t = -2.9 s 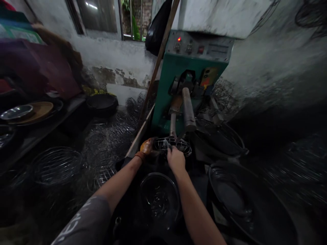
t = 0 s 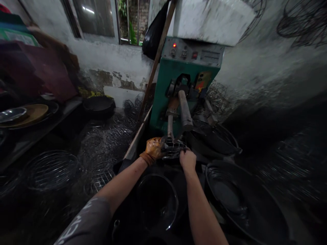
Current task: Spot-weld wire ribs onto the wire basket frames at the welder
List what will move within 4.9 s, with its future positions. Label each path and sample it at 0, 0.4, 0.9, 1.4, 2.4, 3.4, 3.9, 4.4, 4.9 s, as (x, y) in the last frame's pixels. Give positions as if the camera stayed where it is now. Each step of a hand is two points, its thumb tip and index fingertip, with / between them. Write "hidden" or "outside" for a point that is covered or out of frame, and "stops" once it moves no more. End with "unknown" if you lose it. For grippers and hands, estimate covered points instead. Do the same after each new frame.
left hand: (167, 153)/(165, 137) (160, 152)/(157, 137) (167, 152)/(164, 138) (167, 151)/(165, 137) (169, 153)/(169, 138) (155, 152)/(151, 142) (162, 151)/(159, 138) (167, 153)/(163, 138) (159, 153)/(155, 138)
right hand: (182, 150)/(181, 150) (183, 149)/(182, 151) (187, 152)/(184, 155) (186, 151)/(183, 155) (187, 153)/(184, 156) (165, 149)/(166, 150) (177, 149)/(177, 151) (182, 150)/(181, 151) (183, 149)/(181, 150)

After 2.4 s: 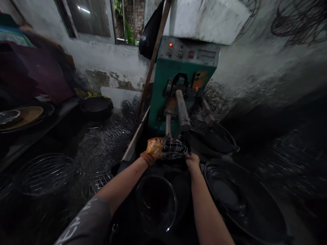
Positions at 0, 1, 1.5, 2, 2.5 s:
round wire basket frame: (173, 149) (167, 147) (169, 148) (170, 148) (167, 149)
left hand: (167, 153)/(167, 138) (154, 153)/(150, 142) (161, 152)/(157, 139) (165, 153)/(161, 138) (157, 154)/(153, 139)
right hand: (186, 153)/(183, 156) (164, 149)/(164, 150) (175, 149)/(175, 151) (180, 150)/(179, 151) (181, 149)/(180, 150)

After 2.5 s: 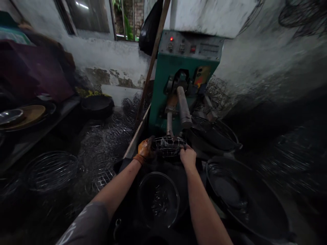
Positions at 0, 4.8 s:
left hand: (159, 151)/(155, 136) (41, 212)/(36, 216)

